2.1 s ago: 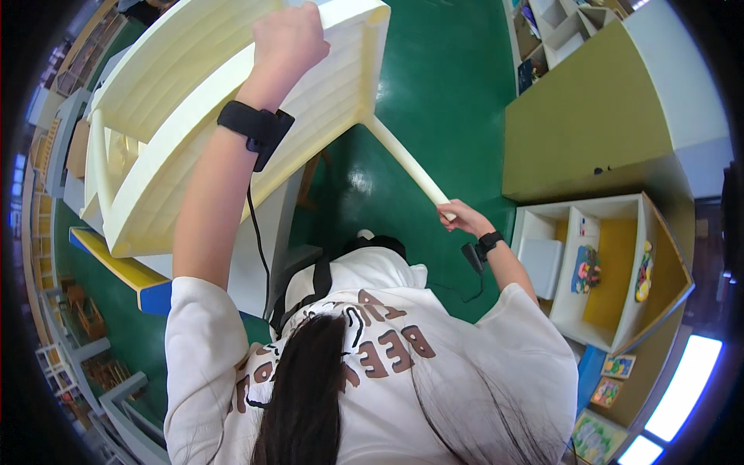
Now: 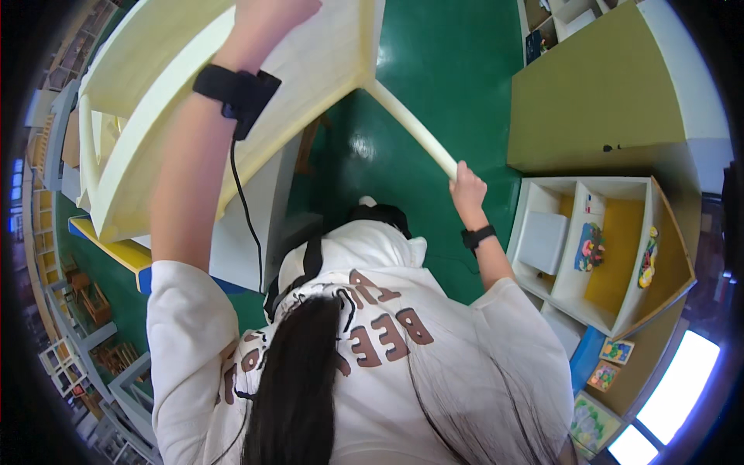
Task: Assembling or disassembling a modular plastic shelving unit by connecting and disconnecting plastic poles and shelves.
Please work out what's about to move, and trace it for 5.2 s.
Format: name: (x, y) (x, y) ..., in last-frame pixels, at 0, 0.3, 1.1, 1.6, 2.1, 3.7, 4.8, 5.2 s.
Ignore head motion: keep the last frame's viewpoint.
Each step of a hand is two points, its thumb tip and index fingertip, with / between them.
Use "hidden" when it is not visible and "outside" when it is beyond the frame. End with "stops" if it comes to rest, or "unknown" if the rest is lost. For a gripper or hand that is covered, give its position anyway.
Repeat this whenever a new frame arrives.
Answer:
cream plastic pole: (416, 130) (411, 137) (422, 159) (343, 194) (199, 284) (156, 133) hidden hidden
cream plastic shelf tray: (279, 99) (275, 87) (278, 84) (224, 125) (224, 125) (224, 125) (225, 108) (207, 151)
cream shelf base with casters and poles: (145, 58) (145, 58) (145, 58) (145, 58) (145, 58) (145, 58) (173, 84) hidden
left hand: outside (314, 1)/outside (316, 0)/outside (316, 212)/(341, 170) (215, 329)/(209, 321) (159, 147)/(154, 139) (125, 187)/(123, 182) (123, 202)/(114, 191)
right hand: (452, 177)/(460, 172) (436, 175)/(437, 186) (444, 216)/(455, 212) (409, 243)/(412, 228) (314, 199)/(310, 182) (370, 249)/(379, 239) (152, 244)/(131, 199) (159, 244)/(141, 217)

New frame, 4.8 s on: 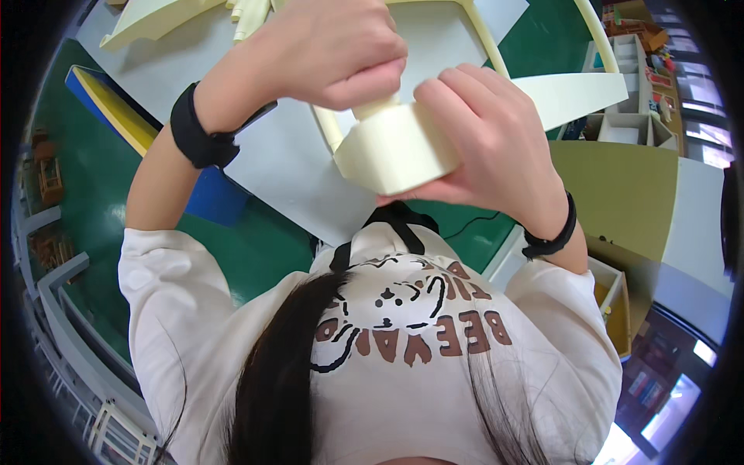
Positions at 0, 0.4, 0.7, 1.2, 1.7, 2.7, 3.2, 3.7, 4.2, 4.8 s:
cream plastic shelf tray: (529, 110) (482, 118) (482, 134) (496, 119) (456, 154) (501, 93) (525, 100) (570, 97) (585, 106) (592, 106)
cream shelf base with casters and poles: (436, 3) hidden hidden hidden outside stops
cream plastic pole: (598, 33) (598, 33) (598, 33) (598, 33) (598, 33) (598, 33) (598, 33) (570, 3) outside outside
left hand: (378, 66)/(365, 52) (365, 83)/(358, 53) (372, 80)/(338, 63) (363, 90)/(358, 66) (316, 92)/(325, 82) (564, 134)/(574, 114) (607, 89)/(598, 70) (592, 72)/(596, 74) (593, 92)/(599, 93) (596, 98)/(601, 98)
right hand: (394, 178)/(436, 109) (466, 201)/(464, 154) (500, 211)/(483, 171) (457, 213)/(461, 144) (600, 107)/(599, 66) (610, 70)/(588, 41) (596, 70)/(583, 52) (582, 69)/(572, 44) (586, 75)/(571, 40) (570, 69)/(575, 59)

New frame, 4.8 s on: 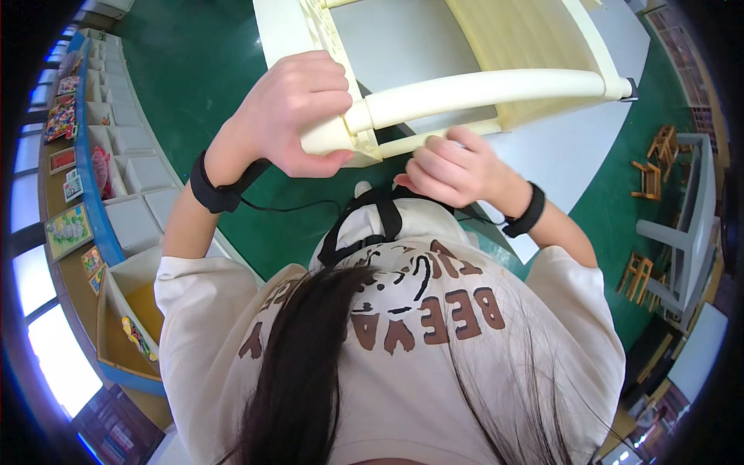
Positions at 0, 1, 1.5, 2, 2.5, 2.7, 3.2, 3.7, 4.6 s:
cream plastic shelf tray: (300, 41) (320, 53) (318, 53) (320, 47) (320, 68) (319, 73) (311, 99) (312, 124) (318, 132)
left hand: (336, 146)/(325, 114) (322, 151)/(329, 121) (316, 154)/(321, 121) (313, 183)/(283, 51) (251, 17)/(268, 19) outside/(302, 4) (274, 21)/(265, 36) (256, 34)/(257, 46) (271, 11)/(272, 21)
right hand: (405, 178)/(419, 163) (378, 165)/(389, 149) (378, 164)/(387, 149) (389, 174)/(381, 155) (409, 177)/(397, 163) (408, 174)/(397, 164) (405, 186)/(394, 168) (415, 190)/(404, 174) (402, 191)/(395, 179)

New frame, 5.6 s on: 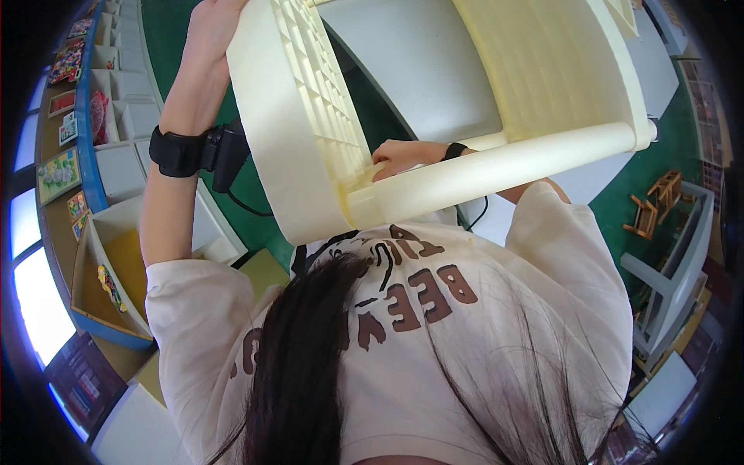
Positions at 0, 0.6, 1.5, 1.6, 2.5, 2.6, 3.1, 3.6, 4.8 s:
cream plastic shelf tray: (302, 110) (296, 112) (294, 108) (294, 108) (275, 106) (268, 109) (215, 85) (200, 91) (402, 382)
left hand: outside outside outside outside (254, 21)/(249, 27) (235, 41)/(234, 42) (196, 81)/(189, 62) (174, 160)/(155, 118) (359, 414)/(353, 386)
right hand: (377, 179)/(378, 168) (379, 179)/(374, 166) (387, 164)/(389, 156) (386, 164)/(389, 156) (386, 174)/(396, 159) (381, 187)/(396, 165) (411, 177)/(410, 155) (475, 228)/(473, 202) (473, 380)/(473, 362)

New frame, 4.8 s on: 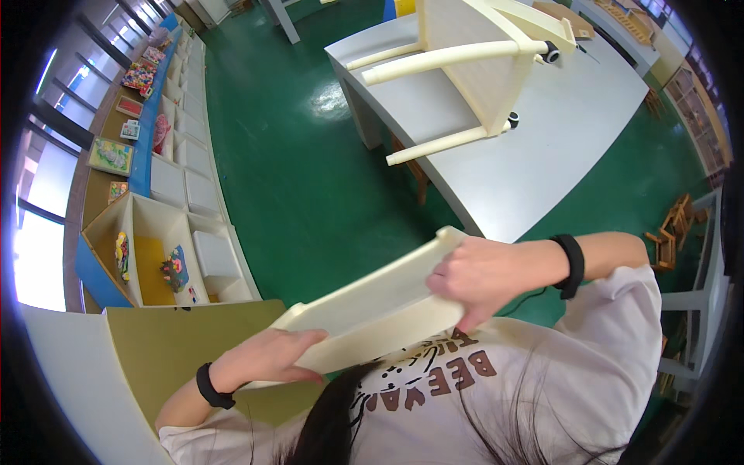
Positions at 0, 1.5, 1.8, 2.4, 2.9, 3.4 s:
cream plastic shelf tray: (372, 312) (623, 98) (599, 91) (572, 89) (581, 84) (581, 84)
cream shelf base with casters and poles: (477, 64) (477, 64) (477, 64) (477, 64) (477, 64) (458, 51)
cream plastic pole: (439, 58) (439, 58) (439, 58) (439, 58) (433, 58) (407, 74)
left hand: (317, 381)/(318, 337) (442, 226)/(419, 215) (487, 212)/(466, 204) (518, 163)/(497, 146) (432, 77)/(428, 38) (421, 72)/(418, 69)
right hand: (467, 320)/(459, 284) (641, 168)/(647, 155) (625, 147)/(626, 132) (605, 124)/(602, 117) (601, 105)/(599, 99) (562, 89)/(556, 62)

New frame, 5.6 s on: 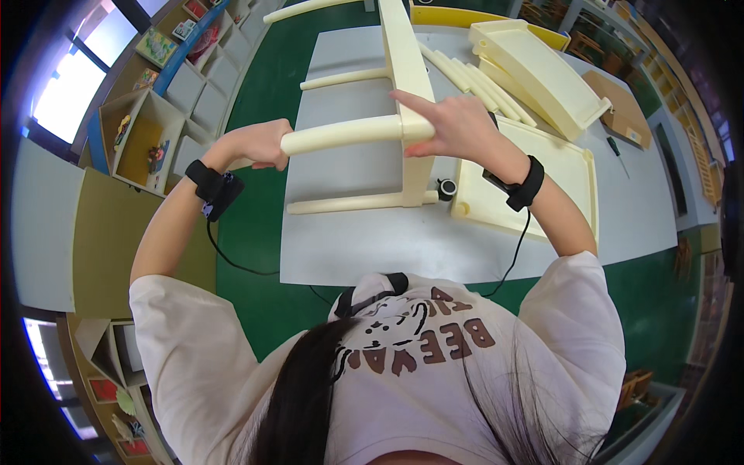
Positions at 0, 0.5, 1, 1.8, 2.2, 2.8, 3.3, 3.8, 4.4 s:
cream plastic pole: (339, 133) (318, 135) (323, 136) (316, 142) (318, 141) (294, 147) (392, 140) (449, 178) (483, 94)
left hand: (276, 165)/(274, 159) (264, 136)/(258, 139) (254, 159)/(255, 154) (242, 188)/(240, 176) (256, 177)/(250, 166) (223, 187)/(220, 182) (275, 182)/(270, 173) (349, 200)/(352, 153) (335, 232)/(337, 206)
right hand: (409, 156)/(397, 91) (425, 153)/(412, 93) (413, 153)/(402, 94) (410, 156)/(396, 93) (412, 155)/(398, 92) (417, 154)/(402, 89) (454, 157)/(522, 75) (547, 188)/(553, 164) (502, 125)/(510, 119)

